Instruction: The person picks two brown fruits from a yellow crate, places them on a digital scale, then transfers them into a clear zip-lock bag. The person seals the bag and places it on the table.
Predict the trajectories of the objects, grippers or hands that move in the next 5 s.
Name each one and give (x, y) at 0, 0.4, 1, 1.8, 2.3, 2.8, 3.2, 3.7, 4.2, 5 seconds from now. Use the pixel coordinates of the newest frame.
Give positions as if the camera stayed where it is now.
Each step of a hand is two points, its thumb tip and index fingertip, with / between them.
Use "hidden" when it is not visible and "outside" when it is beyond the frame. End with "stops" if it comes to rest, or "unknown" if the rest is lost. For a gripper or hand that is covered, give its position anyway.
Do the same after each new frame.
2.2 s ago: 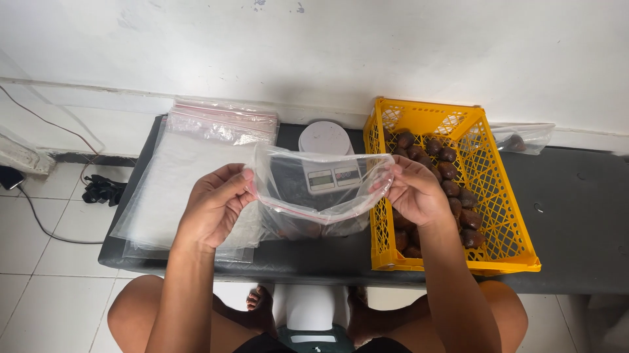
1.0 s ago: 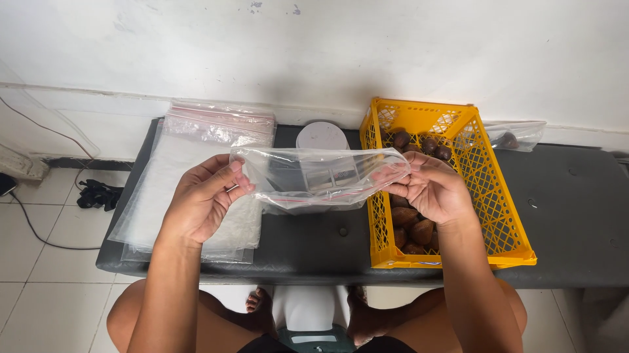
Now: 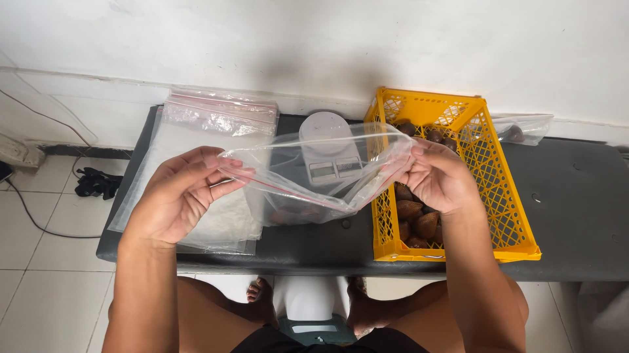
clear zip-lock bag with two brown fruits: (314, 180) (310, 178) (296, 170) (271, 202) (191, 82) (210, 170) (208, 174) (209, 172) (209, 171) (200, 174)
left hand: (213, 164)/(227, 160) (209, 159)/(221, 156) (212, 154)/(212, 147) (139, 186)/(173, 182) (51, 56)/(35, 84) (198, 235)/(197, 232) (200, 239)/(201, 235) (198, 238)/(198, 219) (190, 241)/(177, 230) (190, 198)/(183, 189)
right hand: (416, 151)/(397, 147) (416, 150)/(396, 146) (383, 148)/(380, 141) (396, 103)/(394, 107) (318, 34)/(307, 23) (302, 204)/(302, 198) (300, 204)/(303, 199) (301, 206)/(303, 202) (302, 205)/(304, 201) (290, 176)/(287, 171)

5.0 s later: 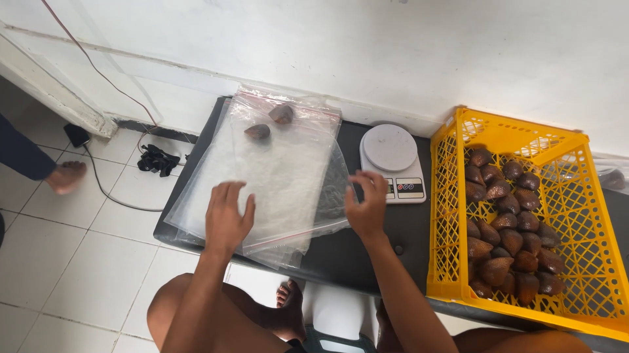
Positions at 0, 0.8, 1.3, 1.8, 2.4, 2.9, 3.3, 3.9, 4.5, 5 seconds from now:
left hand: (250, 195)/(245, 185) (282, 154)/(267, 140) (273, 156)/(257, 141) (289, 167)/(269, 149) (333, 160)/(326, 139) (330, 146)/(331, 132) (338, 191)/(334, 165) (247, 248)/(249, 239) (243, 240)/(246, 238) (259, 235)/(264, 223)
right hand: (351, 188)/(349, 182) (281, 159)/(286, 135) (291, 157)/(305, 135) (308, 235)/(317, 204) (318, 246)/(327, 218) (330, 245)/(329, 233) (345, 234)/(340, 225) (340, 230)/(335, 224) (347, 227)/(340, 222) (340, 214)/(339, 210)

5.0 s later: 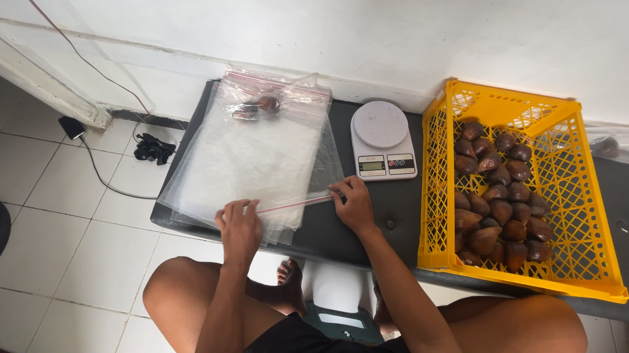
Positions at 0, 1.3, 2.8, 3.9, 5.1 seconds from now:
left hand: (253, 215)/(257, 203) (251, 201)/(254, 200) (280, 210)/(271, 191) (259, 197)/(261, 192) (253, 190)/(256, 186)
right hand: (332, 192)/(331, 188) (328, 188)/(323, 189) (320, 200)/(317, 186) (321, 187)/(317, 185) (326, 176)/(321, 174)

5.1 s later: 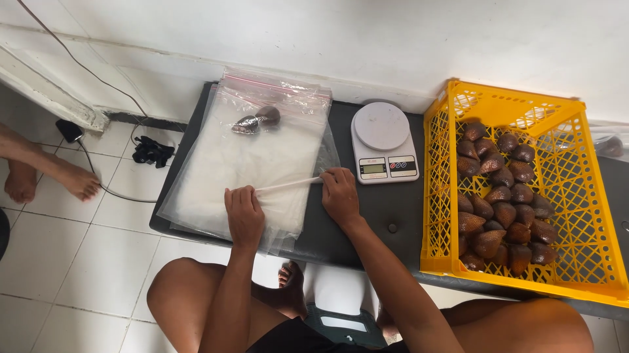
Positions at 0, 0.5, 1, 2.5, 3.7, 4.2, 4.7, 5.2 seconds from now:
clear zip-lock bag with two brown fruits: (255, 155) (257, 157) (259, 160) (264, 166) (267, 173) (269, 176) stops
right hand: (326, 180)/(321, 178) (327, 179)/(324, 178) (331, 180)/(325, 177) (327, 182)/(323, 179) (330, 184)/(322, 178) (329, 182)/(321, 176) (324, 180)/(322, 177) (309, 178)/(302, 176)

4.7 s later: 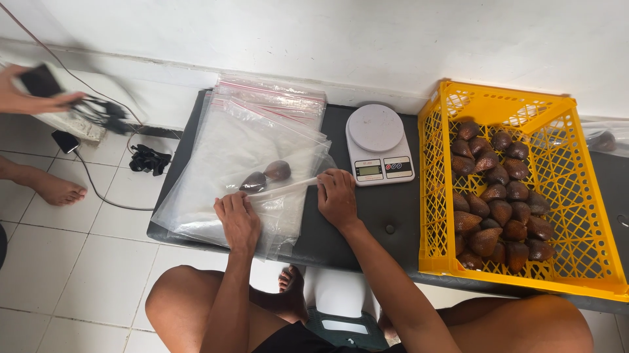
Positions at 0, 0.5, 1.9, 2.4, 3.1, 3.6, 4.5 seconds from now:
clear zip-lock bag with two brown fruits: (267, 183) (267, 184) (429, 132) (573, 194) outside outside outside
empty clear zip-lock bag: (239, 175) (239, 175) (239, 175) (238, 177) (263, 146) stops
left hand: (245, 199)/(245, 196) (246, 197)/(249, 196) (279, 185)/(279, 178) (287, 137)/(294, 128) (380, 107)/(382, 85) outside outside
right hand: (320, 183)/(318, 180) (305, 181)/(298, 180) (454, 110)/(448, 108) (621, 185)/(605, 176) outside outside outside

